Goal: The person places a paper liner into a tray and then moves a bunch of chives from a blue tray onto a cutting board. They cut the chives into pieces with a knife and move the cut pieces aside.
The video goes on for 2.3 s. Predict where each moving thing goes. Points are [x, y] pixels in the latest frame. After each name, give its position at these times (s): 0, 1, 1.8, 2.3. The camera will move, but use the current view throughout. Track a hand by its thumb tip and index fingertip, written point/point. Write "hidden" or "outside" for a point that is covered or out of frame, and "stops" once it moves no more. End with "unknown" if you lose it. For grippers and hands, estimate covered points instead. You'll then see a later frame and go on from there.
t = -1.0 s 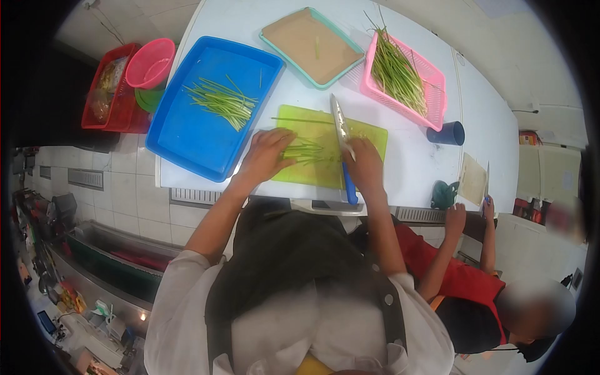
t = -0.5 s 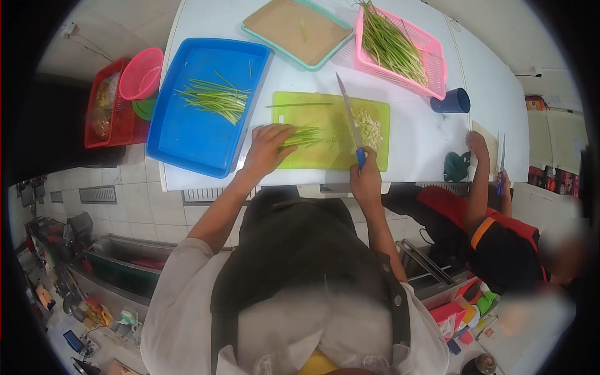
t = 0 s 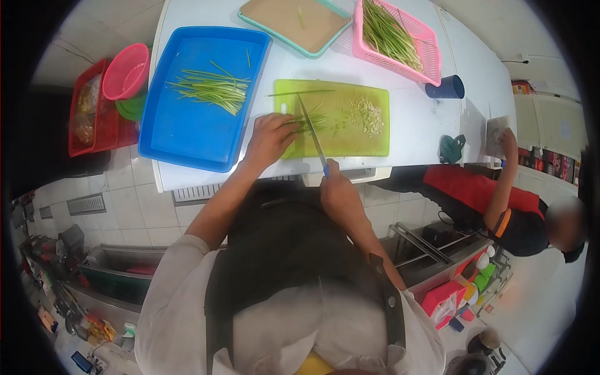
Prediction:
blue-handled kitchen knife: [315, 139] [309, 139] [374, 114] [374, 114]
left hand: [294, 136]/[295, 126] [295, 130]/[296, 128] [292, 144]/[290, 135] [284, 159]/[282, 151]
right hand: [324, 179]/[330, 164] [309, 182]/[318, 173] [348, 137]/[355, 116] [324, 121]/[320, 116]

